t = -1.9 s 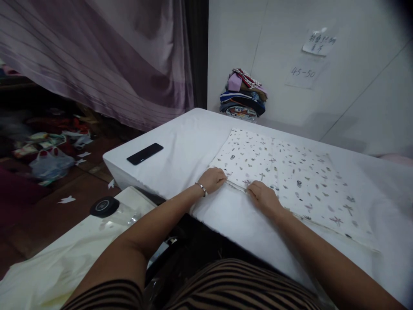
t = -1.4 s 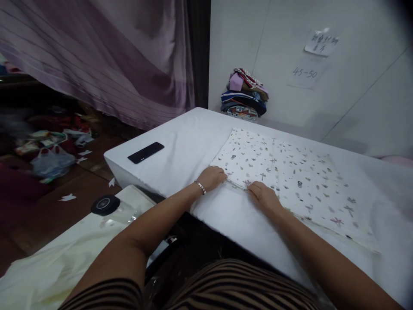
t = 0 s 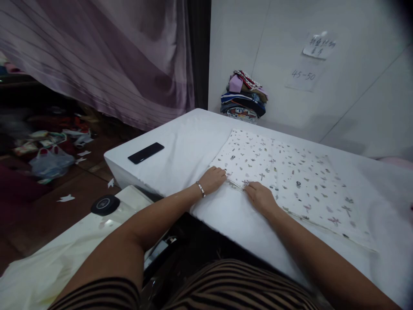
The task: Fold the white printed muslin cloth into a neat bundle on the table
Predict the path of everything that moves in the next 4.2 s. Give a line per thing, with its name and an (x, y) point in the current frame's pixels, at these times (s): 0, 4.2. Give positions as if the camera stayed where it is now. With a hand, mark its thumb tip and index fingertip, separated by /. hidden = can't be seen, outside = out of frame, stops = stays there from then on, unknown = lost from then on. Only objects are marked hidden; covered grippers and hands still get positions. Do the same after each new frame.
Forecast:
white printed muslin cloth: (284, 176) (271, 168)
left hand: (224, 178)/(223, 181) (215, 155)/(210, 160)
right hand: (247, 191)/(245, 192) (292, 210)/(281, 203)

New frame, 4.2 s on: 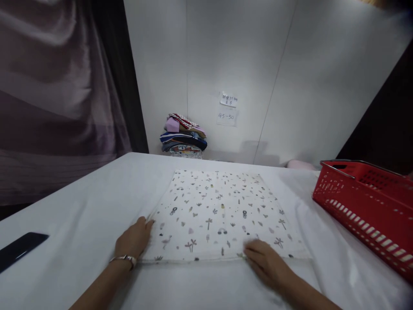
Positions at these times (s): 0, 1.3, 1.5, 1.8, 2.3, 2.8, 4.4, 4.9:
white printed muslin cloth: (221, 212) (221, 212) (220, 213) (223, 216) (225, 213) (240, 207) (203, 217) (206, 213)
left hand: (152, 220)/(147, 229) (151, 221)/(146, 230) (152, 219)/(147, 229) (154, 219)/(152, 226) (157, 201)/(156, 215) (167, 213)/(163, 220) (147, 236)/(146, 242) unknown
right hand: (251, 259)/(240, 254) (281, 245)/(275, 235) (271, 243)/(265, 235) (184, 282)/(180, 245) (177, 211)/(174, 206) (255, 207)/(255, 206) (191, 181)/(188, 174) unknown

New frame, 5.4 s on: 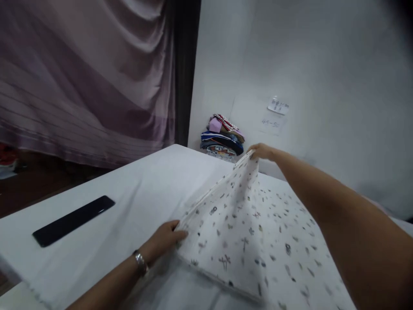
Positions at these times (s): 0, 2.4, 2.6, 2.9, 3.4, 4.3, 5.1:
white printed muslin cloth: (252, 228) hidden (279, 297) (265, 246) (250, 224) (246, 221) (259, 223)

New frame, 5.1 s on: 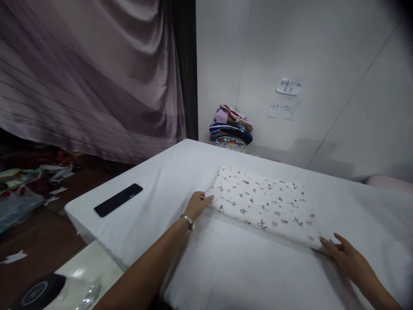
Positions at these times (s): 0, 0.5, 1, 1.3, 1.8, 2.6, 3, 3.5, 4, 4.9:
white printed muslin cloth: (263, 203) (272, 216) (271, 227) (274, 223) (271, 222) (266, 221) (262, 222) (273, 222) (284, 221) (293, 226)
left hand: (212, 196)/(206, 197) (219, 216)/(212, 223) (224, 232)/(216, 239) (222, 235)/(213, 246) (223, 187)/(219, 192) (234, 200)/(232, 192) (228, 188)/(223, 182) unknown

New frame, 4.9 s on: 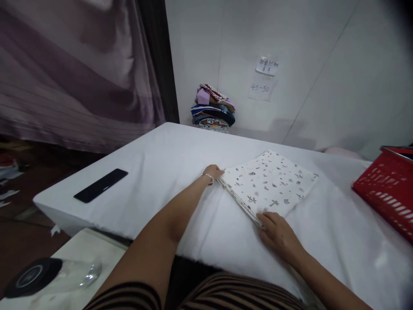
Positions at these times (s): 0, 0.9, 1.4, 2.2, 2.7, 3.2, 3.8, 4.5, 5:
white printed muslin cloth: (268, 183) (267, 183) (267, 184) (260, 189) (258, 191) (254, 184) (255, 189) (258, 188) (257, 185)
left hand: (224, 172)/(220, 173) (221, 180)/(225, 182) (219, 180)/(225, 180) (227, 174)/(227, 172) (226, 177)/(228, 173) (225, 178)/(230, 175) (224, 173)/(226, 174) (221, 177)/(222, 172) (222, 175)/(221, 171)
right hand: (263, 227)/(256, 215) (260, 224)/(254, 221) (265, 229)/(252, 216) (254, 185)/(254, 176) (259, 163)/(264, 159) unknown

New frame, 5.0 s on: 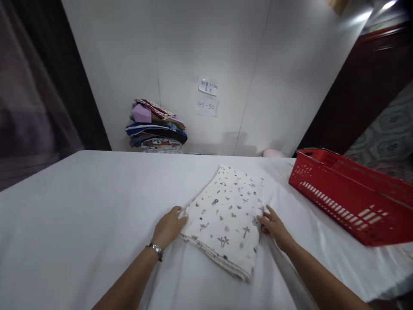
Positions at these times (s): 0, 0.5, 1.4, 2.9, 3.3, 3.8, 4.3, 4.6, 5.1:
white printed muslin cloth: (226, 214) (242, 216) (252, 228) (306, 221) (232, 143) (218, 194) (220, 200) stops
left hand: (184, 216)/(181, 209) (205, 244)/(198, 226) (233, 276)/(222, 245) (208, 192)/(213, 189) (178, 112)/(175, 112) (172, 228)/(179, 227) (170, 243)/(178, 234) (188, 237)/(187, 228) (193, 233)/(192, 226)

